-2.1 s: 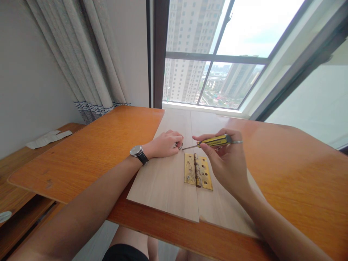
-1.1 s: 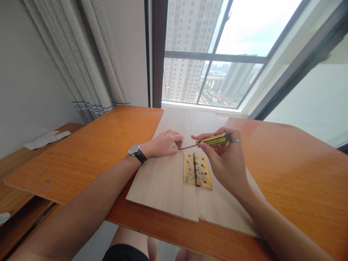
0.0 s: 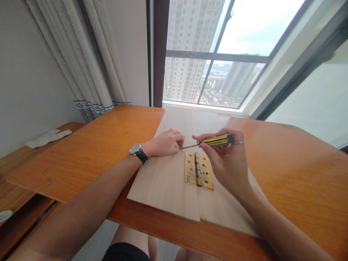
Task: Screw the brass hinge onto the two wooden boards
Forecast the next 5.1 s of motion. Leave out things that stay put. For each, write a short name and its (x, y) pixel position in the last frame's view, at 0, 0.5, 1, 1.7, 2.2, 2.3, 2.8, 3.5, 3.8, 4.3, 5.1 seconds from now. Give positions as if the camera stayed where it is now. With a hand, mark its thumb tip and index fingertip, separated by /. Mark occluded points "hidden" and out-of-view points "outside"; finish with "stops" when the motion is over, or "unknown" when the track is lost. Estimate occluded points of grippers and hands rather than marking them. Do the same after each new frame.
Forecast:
left hand: (175, 149)/(181, 148) (175, 149)/(181, 149) (176, 149)/(180, 150) (177, 141)/(180, 143) (180, 141)/(181, 142) (179, 139)/(181, 140) (179, 142)/(180, 140) (181, 143)/(182, 143) (181, 144)/(181, 144) (181, 144)/(181, 147) (182, 144)/(183, 145)

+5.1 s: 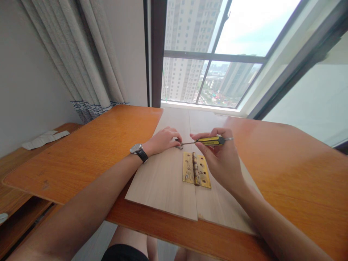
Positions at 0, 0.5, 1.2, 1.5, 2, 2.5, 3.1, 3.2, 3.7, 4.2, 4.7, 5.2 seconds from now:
yellow and black screwdriver: (206, 141) (206, 140) (208, 140) (208, 140) (212, 139) (215, 137) (217, 137) (218, 137) (216, 138) (215, 138) (235, 134) (233, 134)
left hand: (180, 144)/(181, 145) (180, 144)/(181, 145) (180, 144)/(182, 144) (179, 143)/(182, 144) (179, 143)/(181, 145) (179, 143)/(181, 144) (178, 142)/(179, 144) (178, 143)/(178, 145) (177, 143)/(179, 147) (178, 143)/(179, 146) (179, 143)/(181, 141) (174, 137)/(178, 134)
right hand: (197, 143)/(209, 138) (196, 142)/(208, 139) (198, 141)/(211, 138) (199, 141)/(212, 137) (201, 139)/(216, 136) (203, 138)/(220, 134) (206, 137)/(222, 133) (206, 137)/(222, 133) (204, 138)/(220, 135) (204, 138)/(220, 134) (228, 127)/(239, 123) (224, 130)/(237, 122)

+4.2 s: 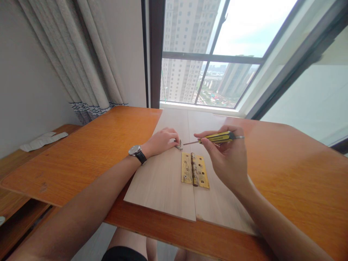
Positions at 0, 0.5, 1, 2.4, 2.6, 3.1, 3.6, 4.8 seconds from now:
yellow and black screwdriver: (213, 138) (231, 134) (230, 135) (223, 139) (226, 136) (213, 145) (214, 147) (213, 148)
left hand: (177, 143)/(178, 146) (177, 144)/(180, 142) (173, 138)/(177, 134) (173, 137)/(176, 139) (176, 137)/(178, 139) (183, 141)/(183, 140) (185, 149)/(184, 145) (184, 148)/(183, 149)
right hand: (201, 139)/(218, 135) (225, 128)/(236, 124) (221, 131)/(234, 123) (211, 138)/(223, 126) (215, 134)/(226, 124) (210, 144)/(213, 133) (210, 146)/(214, 133) (209, 148)/(213, 134)

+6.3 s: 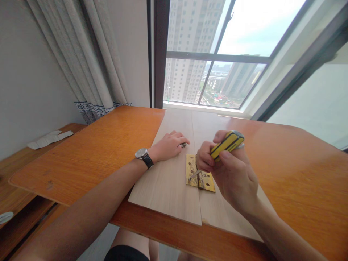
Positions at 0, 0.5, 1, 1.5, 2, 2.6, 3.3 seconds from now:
yellow and black screwdriver: (221, 151) (219, 154) (217, 151) (211, 146) (210, 146) (218, 147) (212, 147)
right hand: (214, 147)/(216, 145) (215, 151)/(210, 156) (209, 147)/(201, 133) (202, 150)/(203, 145) (210, 147)/(205, 133) (218, 143)/(209, 144) (220, 142)/(199, 145)

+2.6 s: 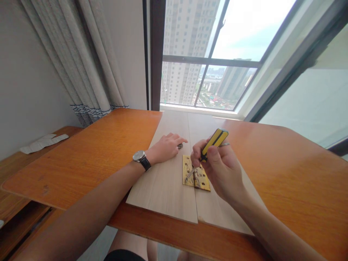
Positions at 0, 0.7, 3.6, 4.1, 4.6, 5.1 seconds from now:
yellow and black screwdriver: (210, 147) (205, 148) (203, 147) (202, 151) (205, 146) (202, 145)
right hand: (210, 144)/(202, 145) (211, 143)/(193, 146) (211, 141)/(195, 151) (206, 141)/(190, 155) (208, 143)/(193, 159) (203, 142)/(192, 158)

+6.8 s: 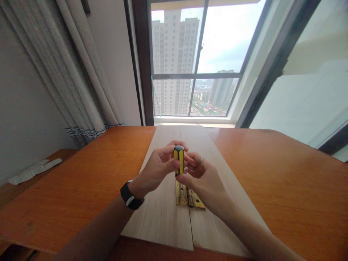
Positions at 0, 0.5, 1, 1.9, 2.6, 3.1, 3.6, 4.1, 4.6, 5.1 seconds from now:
left hand: (183, 163)/(186, 164) (187, 158)/(180, 156) (180, 151)/(186, 158) (190, 167)/(191, 167) (191, 169)/(193, 164) (185, 162)/(194, 158) (185, 158)/(200, 162) (187, 161)/(201, 163) (194, 174)/(192, 156) (189, 172)/(191, 172)
right hand: (173, 177)/(178, 158) (171, 178)/(174, 161) (178, 169)/(170, 156) (172, 179)/(172, 161) (173, 179)/(171, 164) (178, 178)/(169, 176) (178, 177)/(177, 168) (176, 177)/(176, 166) (170, 183)/(170, 165) (177, 179)/(173, 177)

